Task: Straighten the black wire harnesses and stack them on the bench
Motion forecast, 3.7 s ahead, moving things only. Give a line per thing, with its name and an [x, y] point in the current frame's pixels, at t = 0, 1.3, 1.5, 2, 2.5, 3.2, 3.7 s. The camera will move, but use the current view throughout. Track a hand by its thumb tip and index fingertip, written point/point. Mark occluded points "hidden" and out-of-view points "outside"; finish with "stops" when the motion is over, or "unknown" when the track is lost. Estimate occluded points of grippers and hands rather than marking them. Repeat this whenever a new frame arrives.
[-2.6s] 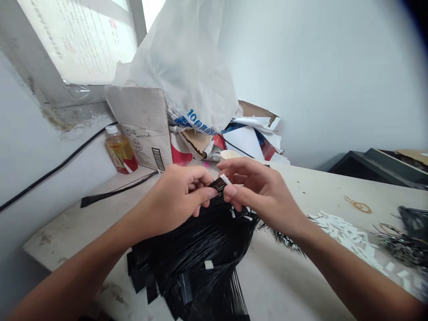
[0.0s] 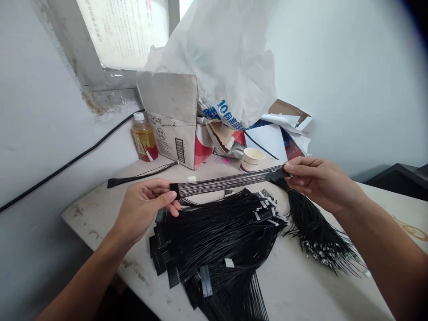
black wire harness with white connector: [227, 182] [219, 187] [215, 195] [210, 195] [205, 200] [205, 200] hidden
black wire harness with white connector: [142, 176] [142, 176] [142, 176] [142, 176] [149, 173] [177, 176] [237, 186]
left hand: [180, 193]/[178, 191] [171, 192]/[164, 193] [171, 202]/[162, 203] [167, 195]/[161, 199] [151, 176]/[152, 176] [199, 169]/[201, 172] [225, 200]/[224, 197]
right hand: [279, 167]/[286, 172] [277, 175]/[275, 171] [266, 180]/[266, 176] [254, 180]/[254, 181] [255, 181]/[254, 184] [247, 183]/[242, 170] [319, 155]/[316, 158]

